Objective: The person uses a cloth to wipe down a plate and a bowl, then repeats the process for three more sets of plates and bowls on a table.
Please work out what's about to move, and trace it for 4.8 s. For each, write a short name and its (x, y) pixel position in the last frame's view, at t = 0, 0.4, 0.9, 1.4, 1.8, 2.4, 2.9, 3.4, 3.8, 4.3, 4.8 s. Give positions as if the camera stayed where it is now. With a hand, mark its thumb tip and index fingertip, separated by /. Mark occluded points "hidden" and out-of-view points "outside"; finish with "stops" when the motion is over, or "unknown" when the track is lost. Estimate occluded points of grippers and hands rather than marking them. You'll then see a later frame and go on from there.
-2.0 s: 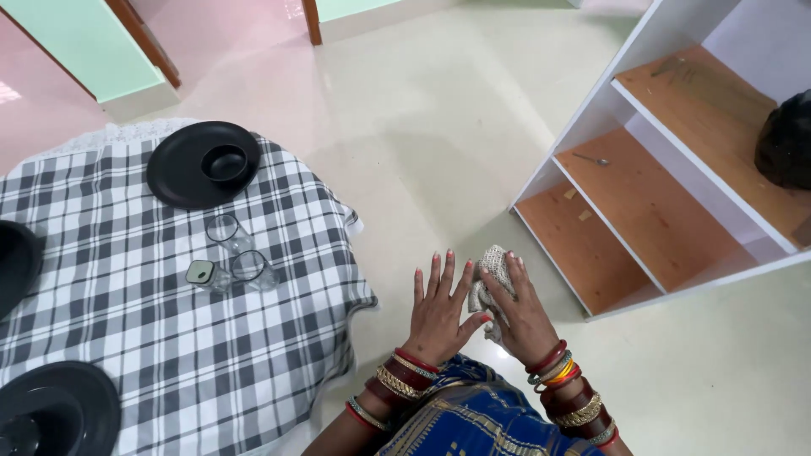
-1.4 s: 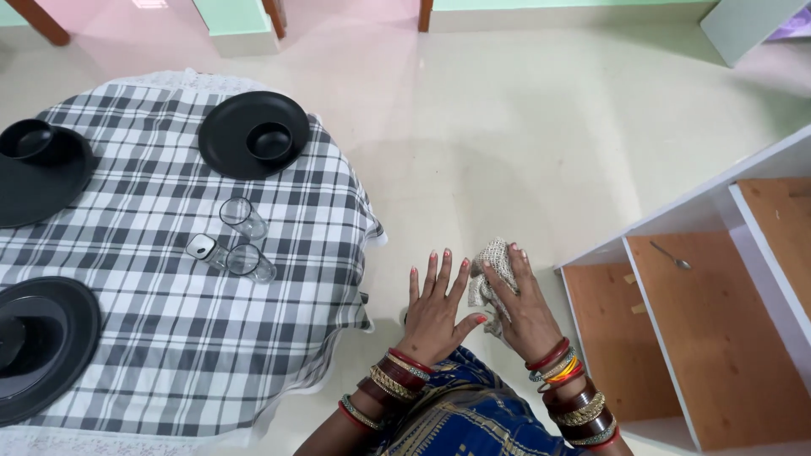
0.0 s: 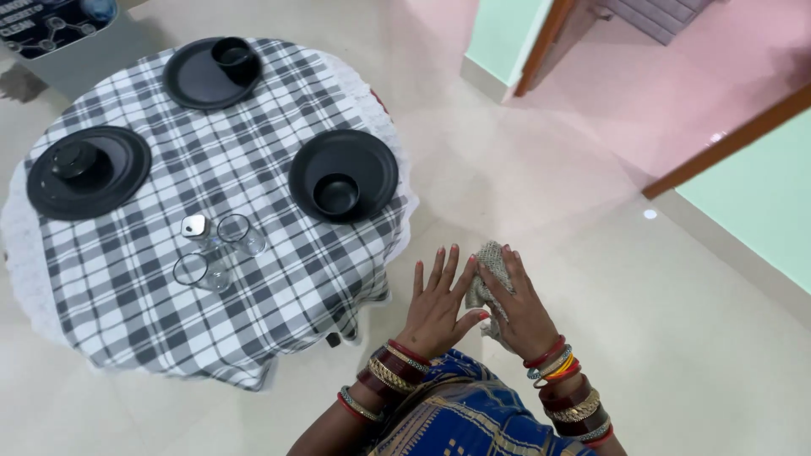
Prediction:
off-white woven cloth: (489, 279) (483, 210) (455, 142) (446, 95) (424, 88) (383, 85) (385, 86) (400, 46) (378, 72) (400, 62) (401, 61)
small black bowl: (336, 195) (336, 195) (336, 195) (336, 195) (385, 167) (370, 139) (381, 137) (393, 102) (386, 103) (377, 103) (356, 152)
left hand: (487, 314)/(471, 259) (466, 235)/(438, 197) (429, 169)/(394, 151) (425, 170)/(398, 164) (415, 152)/(396, 145) (402, 112)/(387, 112) (409, 110)/(391, 105) (424, 86)/(408, 73) (405, 101)/(390, 99) (398, 78)/(370, 83) (352, 135)/(345, 117)
right hand: (489, 307)/(480, 264) (487, 232)/(469, 198) (461, 152)/(440, 126) (447, 98)/(423, 82) (421, 90)/(397, 82) (392, 91)/(372, 91) (382, 88)/(367, 89) (365, 54)/(365, 75) (390, 78)/(373, 72) (367, 40)/(363, 63) (375, 35)/(359, 53)

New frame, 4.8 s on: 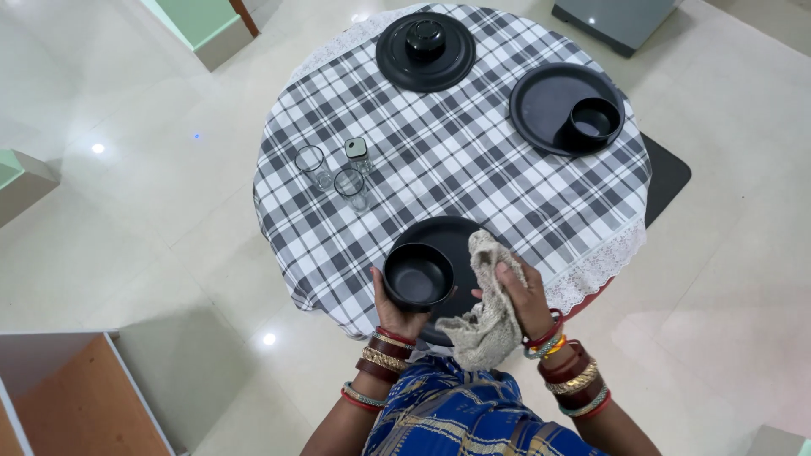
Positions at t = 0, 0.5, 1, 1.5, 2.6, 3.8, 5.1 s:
off-white woven cloth: (488, 310) (462, 264) (463, 285) (480, 263) (459, 286) (452, 276) (488, 215)
small black bowl: (418, 275) (444, 281) (451, 304) (455, 281) (442, 295) (439, 295) (389, 180)
left hand: (372, 268)/(417, 254) (417, 259)/(460, 258) (437, 271)/(458, 259) (464, 310)/(455, 252) (439, 266)/(458, 249) (429, 263)/(446, 264) (347, 212)/(330, 198)
right hand: (501, 265)/(487, 249) (480, 261)/(485, 228) (454, 327)/(460, 279) (475, 276)/(461, 260) (433, 334)/(443, 296) (448, 302)/(439, 286) (507, 199)/(504, 193)

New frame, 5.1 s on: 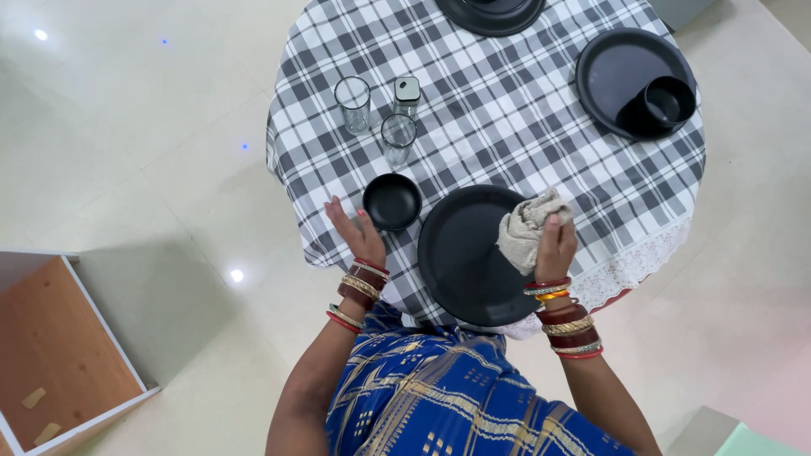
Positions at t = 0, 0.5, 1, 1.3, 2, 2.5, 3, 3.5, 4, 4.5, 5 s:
off-white woven cloth: (527, 231) (507, 213) (510, 253) (537, 223) (510, 261) (493, 212) (528, 258) (487, 214) (543, 247) (480, 222) (548, 242)
left hand: (367, 213)/(347, 196) (449, 235)/(449, 205) (452, 228)/(448, 196) (456, 235)/(455, 203) (451, 238)/(451, 210) stops
right hand: (552, 217)/(547, 206) (495, 211)/(506, 194) (502, 269)/(499, 252) (533, 225)/(535, 206) (504, 281)/(499, 262) (486, 223)/(484, 205) (521, 270)/(517, 252) (479, 230)/(475, 211) (532, 262)/(529, 243) (472, 236)/(469, 221) (541, 252)/(537, 234)

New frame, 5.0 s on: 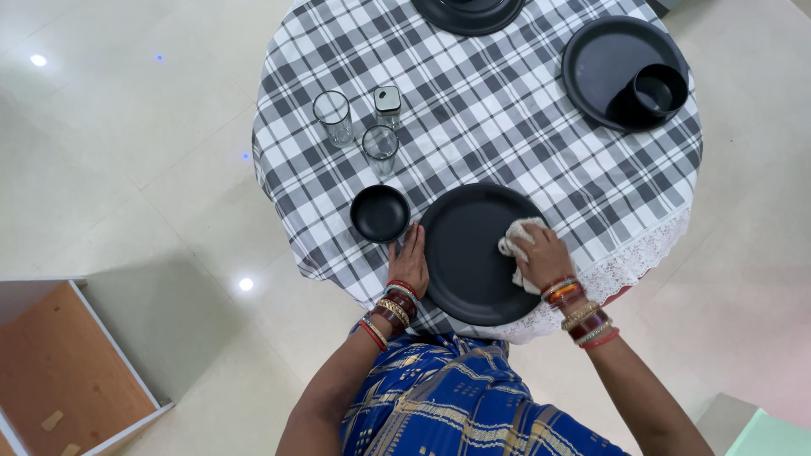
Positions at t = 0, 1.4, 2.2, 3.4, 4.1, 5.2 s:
off-white woven cloth: (521, 247) (568, 288) (627, 264) (579, 265) (554, 308) (489, 273)
large black plate: (485, 253) (485, 253) (495, 246) (521, 311) (508, 340) (444, 253)
left hand: (421, 255)/(418, 226) (467, 347)/(476, 293) (484, 290)/(491, 274) (479, 377)/(482, 371) (488, 363)/(496, 357) (377, 286)/(391, 266)
right hand: (515, 258)/(508, 239) (566, 283)/(559, 263) (638, 251)/(639, 231) (595, 244)/(587, 216) (546, 311)/(553, 262) (484, 280)/(487, 244)

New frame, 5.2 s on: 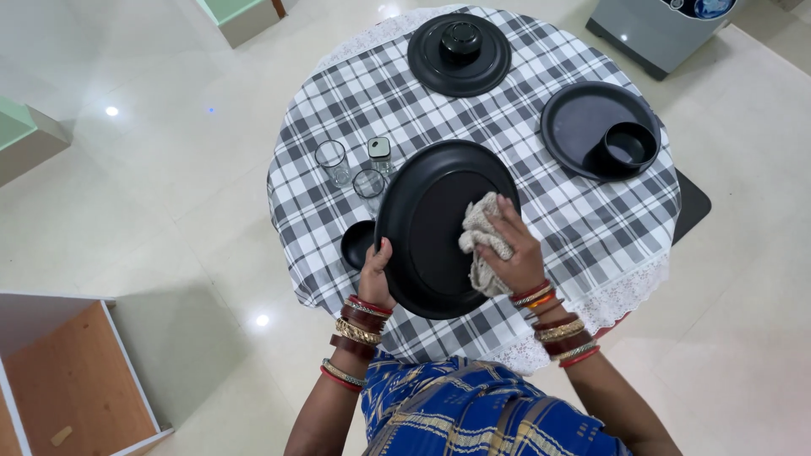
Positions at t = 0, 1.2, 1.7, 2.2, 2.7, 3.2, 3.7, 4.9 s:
off-white woven cloth: (483, 241) (459, 235) (559, 253) (615, 255) (605, 274) (448, 245) (512, 232) (525, 290)
large black plate: (447, 229) (484, 267) (487, 248) (502, 257) (466, 251) (468, 233) (477, 233) (482, 233)
left hand: (384, 241)/(399, 232) (425, 270)/(433, 262) (425, 276)/(444, 268) (431, 247)/(420, 227) (409, 236)/(425, 228) (426, 237)/(438, 227) (431, 239)/(448, 239) (433, 221)/(440, 213)
right hand: (477, 247)/(484, 214) (461, 236)/(459, 200) (582, 221)/(560, 217) (628, 255)/(603, 227) (626, 248)/(601, 239) (442, 259)/(450, 222) (510, 224)/(521, 195) (525, 304)/(524, 279)

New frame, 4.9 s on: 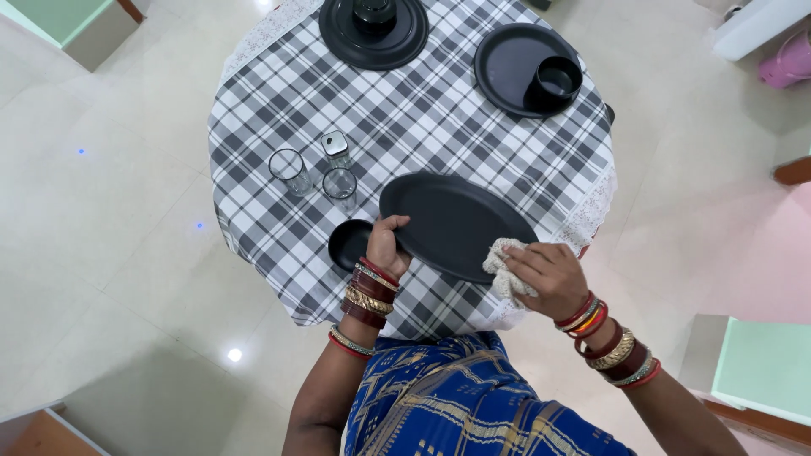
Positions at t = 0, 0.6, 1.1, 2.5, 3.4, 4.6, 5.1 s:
off-white woven cloth: (507, 269) (568, 248) (522, 231) (484, 231) (527, 270) (524, 271) (531, 305)
small black bowl: (351, 244) (351, 244) (351, 244) (371, 216) (485, 231) (485, 236) (498, 269)
large black plate: (457, 228) (490, 231) (466, 228) (479, 215) stops
left hand: (401, 212)/(405, 200) (415, 240)/(400, 235) (407, 253)/(384, 244) (391, 243)/(381, 225) (458, 227)/(457, 211) (472, 241)/(456, 225) (535, 288)/(513, 257)
right hand: (508, 282)/(504, 259) (550, 227)/(550, 233) (509, 212)/(515, 217) (482, 220)/(474, 185) (516, 240)/(506, 231) (514, 243)/(513, 243) (541, 270)/(518, 267)

